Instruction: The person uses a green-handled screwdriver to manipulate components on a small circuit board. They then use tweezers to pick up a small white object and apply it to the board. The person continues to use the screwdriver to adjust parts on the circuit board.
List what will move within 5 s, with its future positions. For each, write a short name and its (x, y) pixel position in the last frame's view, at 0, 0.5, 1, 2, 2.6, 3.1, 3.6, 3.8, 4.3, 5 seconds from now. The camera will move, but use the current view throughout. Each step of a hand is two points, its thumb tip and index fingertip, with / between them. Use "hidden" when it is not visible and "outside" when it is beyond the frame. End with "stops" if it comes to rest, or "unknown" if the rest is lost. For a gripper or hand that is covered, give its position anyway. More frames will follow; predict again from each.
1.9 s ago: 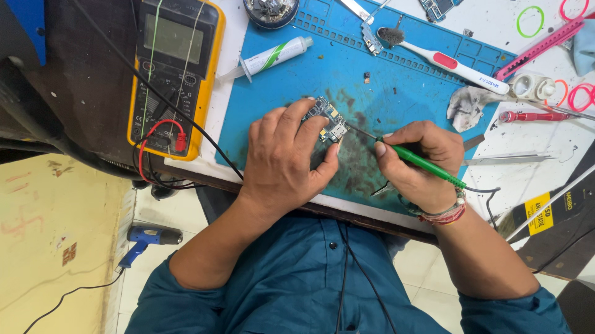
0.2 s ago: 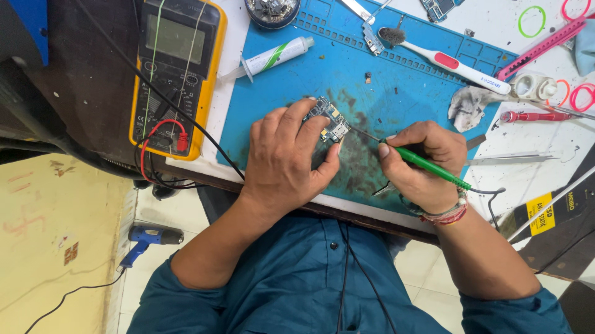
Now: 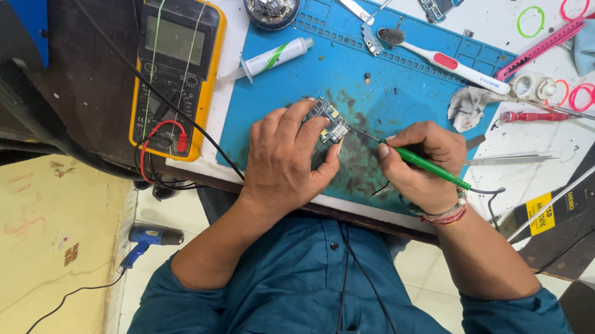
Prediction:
green-handled soldering iron: (413, 158) (419, 156) (414, 159) (411, 163) (405, 168) stops
small circuit board: (327, 120) (328, 120) (327, 112) (338, 116) stops
left hand: (334, 148)/(323, 119) (333, 148)/(323, 119) (324, 153)/(331, 117) (329, 156)/(328, 127) stops
right hand: (384, 145)/(394, 145) (391, 140)/(400, 140) (388, 145)/(398, 145) (384, 150)/(394, 149) (374, 155)/(388, 153) stops

